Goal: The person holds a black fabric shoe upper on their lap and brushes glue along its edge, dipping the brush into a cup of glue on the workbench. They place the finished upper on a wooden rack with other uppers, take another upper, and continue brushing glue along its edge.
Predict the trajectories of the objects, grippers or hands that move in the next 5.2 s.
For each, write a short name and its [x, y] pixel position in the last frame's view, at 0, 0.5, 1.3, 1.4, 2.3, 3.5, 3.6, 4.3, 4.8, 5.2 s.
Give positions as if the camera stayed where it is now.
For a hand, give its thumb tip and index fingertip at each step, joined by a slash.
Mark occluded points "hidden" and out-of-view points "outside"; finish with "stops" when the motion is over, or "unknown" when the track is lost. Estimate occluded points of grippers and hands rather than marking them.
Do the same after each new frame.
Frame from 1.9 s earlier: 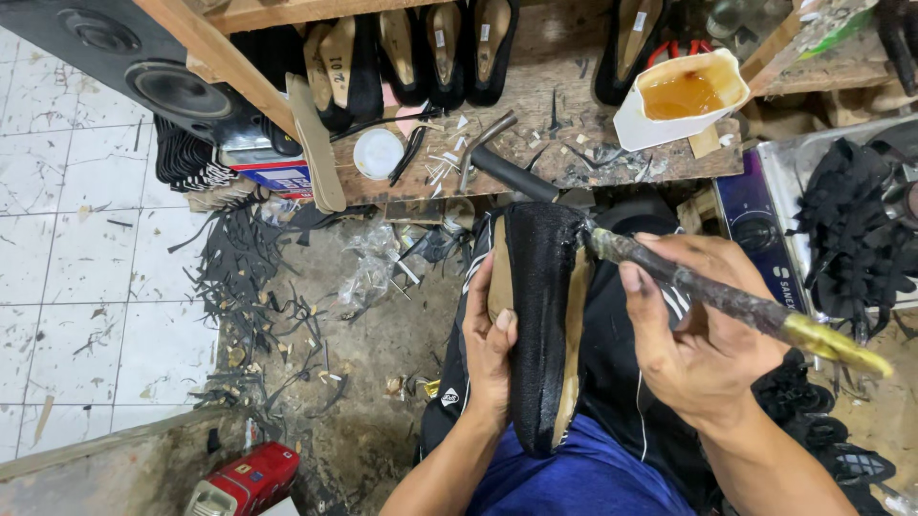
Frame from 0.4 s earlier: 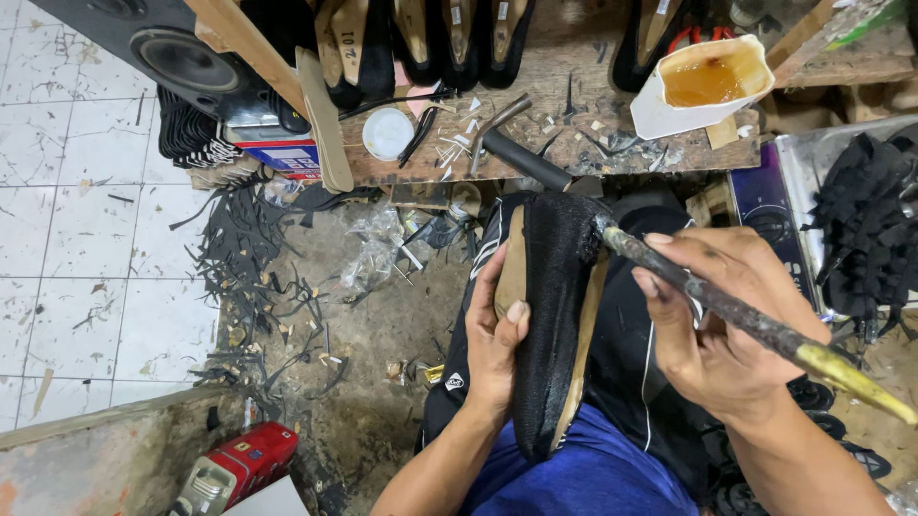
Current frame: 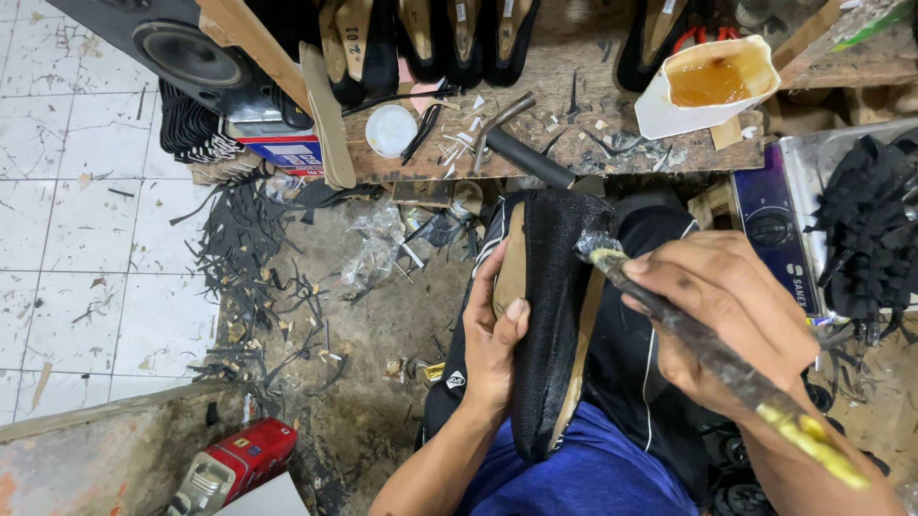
glue brush with yellow-tipped handle: [721, 360] [675, 376] [630, 413] [622, 439] [632, 481] [764, 301] [778, 308] [803, 278] [803, 407] [865, 346]
black fabric shoe upper on a last: [554, 321] [541, 330] [530, 339] [524, 339] [532, 356] [564, 378] [564, 378] [566, 374] [552, 360] [547, 353]
left hand: [526, 303]/[511, 243] [505, 297]/[508, 244] [480, 300]/[495, 253] [476, 298]/[491, 251] [487, 316]/[496, 271] [530, 357]/[530, 292] [533, 353]/[533, 292] [532, 358]/[532, 290] [517, 318]/[561, 309] [540, 313]/[576, 308]
right hand: [632, 281]/[645, 257] [612, 311]/[618, 277] [568, 345]/[569, 315] [566, 375]/[571, 347] [576, 425]/[573, 390] [670, 314]/[678, 295] [676, 320]/[679, 298] [698, 304]/[705, 290] [736, 381]/[756, 354] [833, 373]/[847, 349]

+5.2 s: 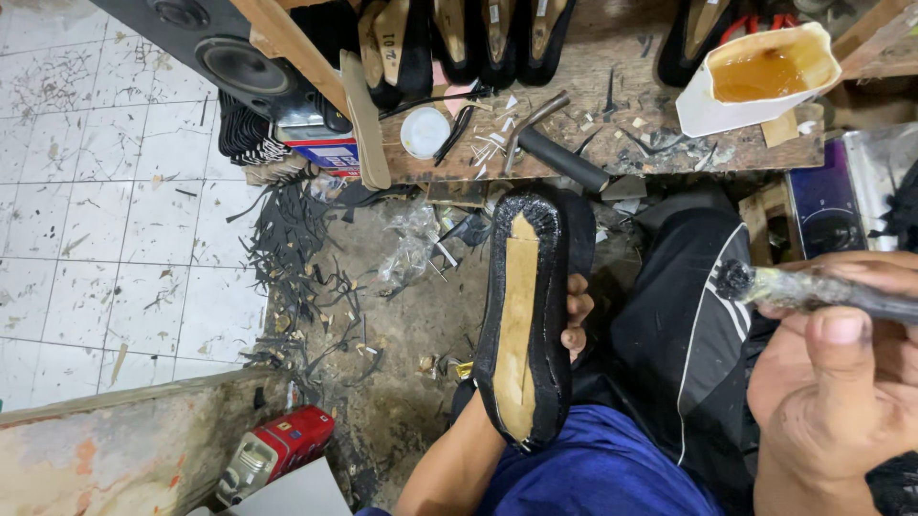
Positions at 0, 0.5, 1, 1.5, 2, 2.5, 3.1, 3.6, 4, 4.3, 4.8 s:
glue brush with yellow-tipped handle: [846, 297] [778, 260] [577, 429] [596, 451] [768, 367] [733, 475] [624, 487] [665, 451] [667, 443] [694, 450] [751, 451]
black fabric shoe upper on a last: [525, 318] [576, 318] [525, 298] [523, 312] [539, 313] [564, 337] [558, 338] [565, 339] [574, 342] [577, 345] [583, 341]
left hand: [520, 278]/[556, 272] [530, 276]/[557, 242] [473, 262]/[523, 257] [484, 278]/[486, 238] [524, 309]/[486, 250] [530, 323]/[537, 255] [518, 309]/[526, 253] [530, 317]/[535, 258] [537, 316]/[541, 260] [535, 321]/[544, 260] [553, 310]/[555, 256]
right hand: [806, 328]/[827, 302] [679, 245]/[687, 227] [575, 398]/[557, 375] [595, 429]/[577, 403] [680, 323]/[694, 308] [670, 357]/[677, 336] [604, 378]/[602, 352] [629, 364]/[626, 341] [634, 364]/[630, 339] [639, 372]/[634, 342] [659, 365]/[653, 334]

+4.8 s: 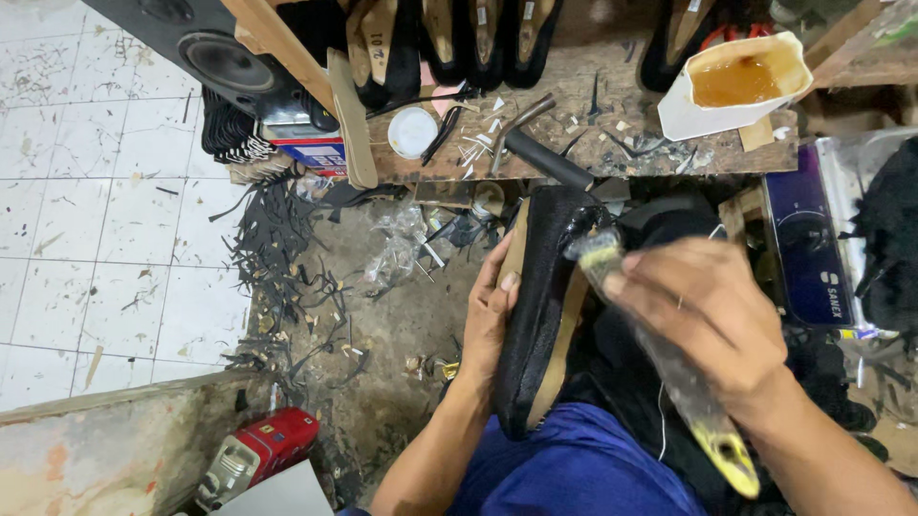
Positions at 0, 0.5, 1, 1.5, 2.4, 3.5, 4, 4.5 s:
glue brush with yellow-tipped handle: [664, 361] [837, 302] [786, 340] [709, 384] [816, 43] [799, 65] stops
black fabric shoe upper on a last: [546, 310] [521, 297] [555, 284] [581, 280] [507, 237] outside hidden outside
left hand: [516, 277]/[522, 231] [522, 252]/[564, 258] [545, 254]/[583, 265] [545, 270]/[577, 212] [486, 227]/[461, 185] [816, 92]/[875, 68] [635, 193]/[611, 170] unknown
right hand: [608, 319]/[600, 286] [824, 322]/[826, 301] [774, 309]/[784, 294] [679, 303]/[710, 278] [786, 48]/[786, 19] outside outside outside

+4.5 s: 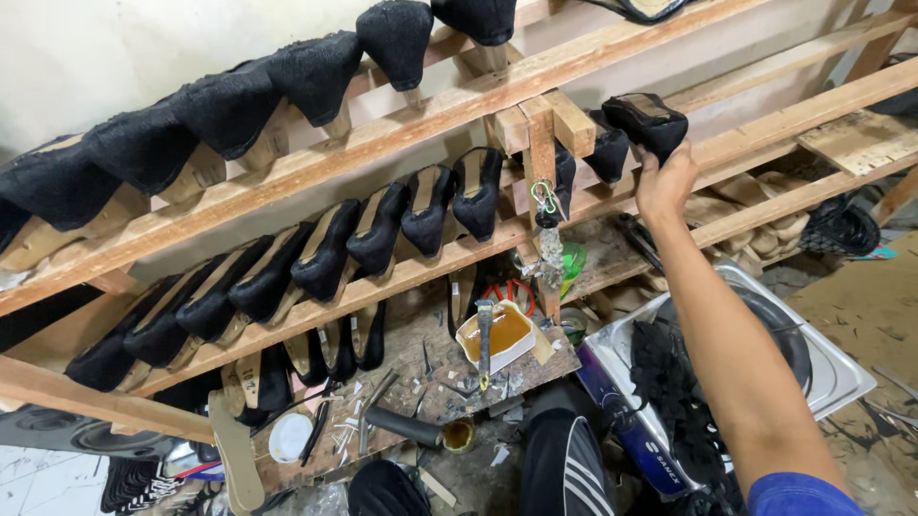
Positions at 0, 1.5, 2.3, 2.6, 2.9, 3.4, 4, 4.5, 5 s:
glue brush with yellow-tipped handle: [485, 341] [485, 341] [485, 341] [472, 359] [511, 291] [485, 329] [503, 350] outside outside
black fabric shoe upper on a last: [463, 300] [346, 425] outside outside outside outside outside outside outside
right hand: [648, 150]/[667, 135] outside [380, 448]/[371, 430] [408, 398]/[392, 394] [408, 358]/[405, 348] [413, 391]/[416, 378] [394, 451]/[398, 437] outside outside

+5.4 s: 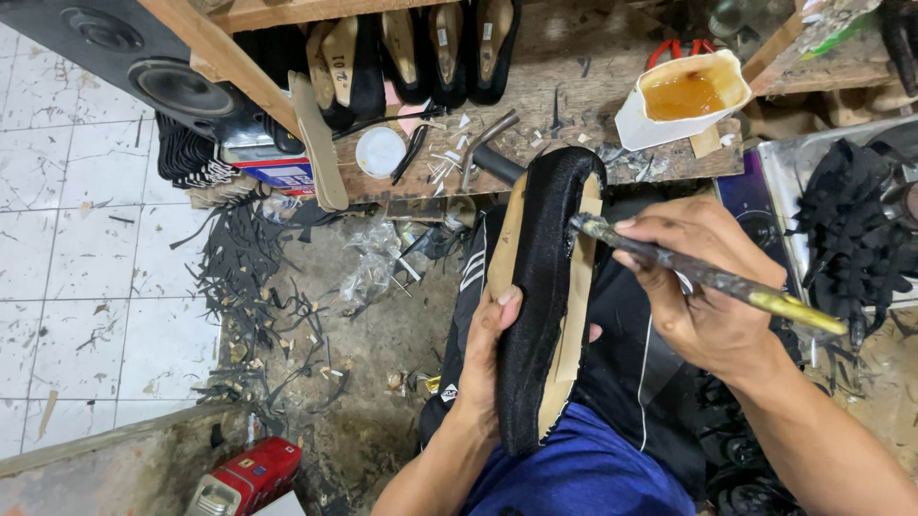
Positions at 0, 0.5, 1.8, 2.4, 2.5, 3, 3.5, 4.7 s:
glue brush with yellow-tipped handle: [706, 274] [681, 305] [665, 399] [643, 432] [657, 434] [833, 68] [751, 58] [740, 313]
left hand: [507, 294]/[546, 270] [495, 295]/[540, 263] [493, 287]/[525, 270] [489, 290]/[541, 281] [486, 288]/[549, 282] [508, 338]/[510, 268] [493, 328]/[498, 248] [504, 333]/[505, 244]
right hand: [615, 249]/[626, 224] [594, 279]/[599, 259] [595, 358]/[591, 329] [582, 392]/[578, 365] [572, 399]/[573, 374] [760, 112]/[780, 95] [725, 87]/[738, 80] [611, 345]/[619, 315]

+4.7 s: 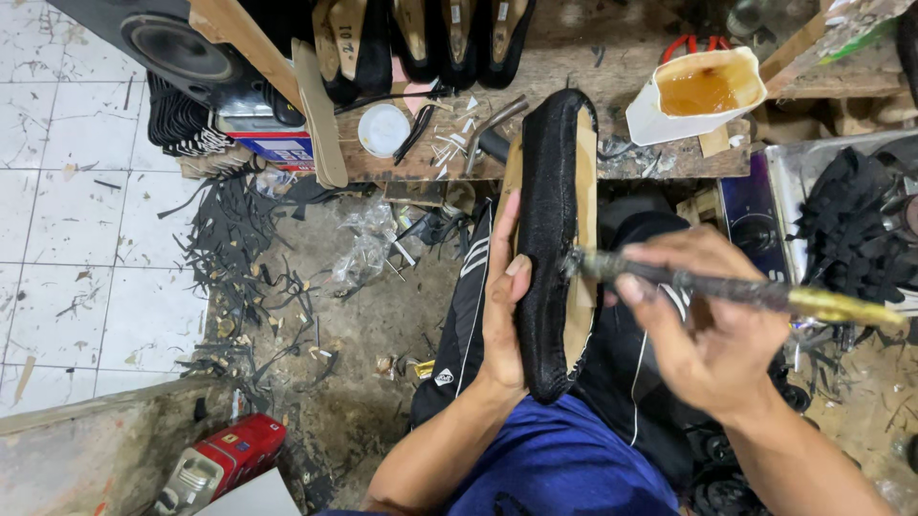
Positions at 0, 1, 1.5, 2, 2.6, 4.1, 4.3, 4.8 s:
glue brush with yellow-tipped handle: [734, 290] [677, 385] [674, 381] [625, 455] [612, 434] [680, 274] [783, 141] [734, 113]
black fabric shoe upper on a last: [554, 244] [539, 251] [537, 262] [533, 263] [524, 260] [530, 253] [541, 262] [575, 256]
left hand: [517, 268]/[519, 191] [491, 265]/[502, 197] [495, 262]/[504, 202] [487, 255]/[505, 202] [484, 245]/[505, 199] [489, 257]/[503, 190] [478, 267]/[524, 202] [578, 354]/[525, 197]
right hand: [620, 284]/[630, 253] [595, 344]/[593, 316] [580, 326]/[583, 307] [575, 402]/[557, 359] [554, 383]/[540, 341] [589, 308]/[589, 279] [721, 165]/[711, 146] [758, 120]/[703, 107]

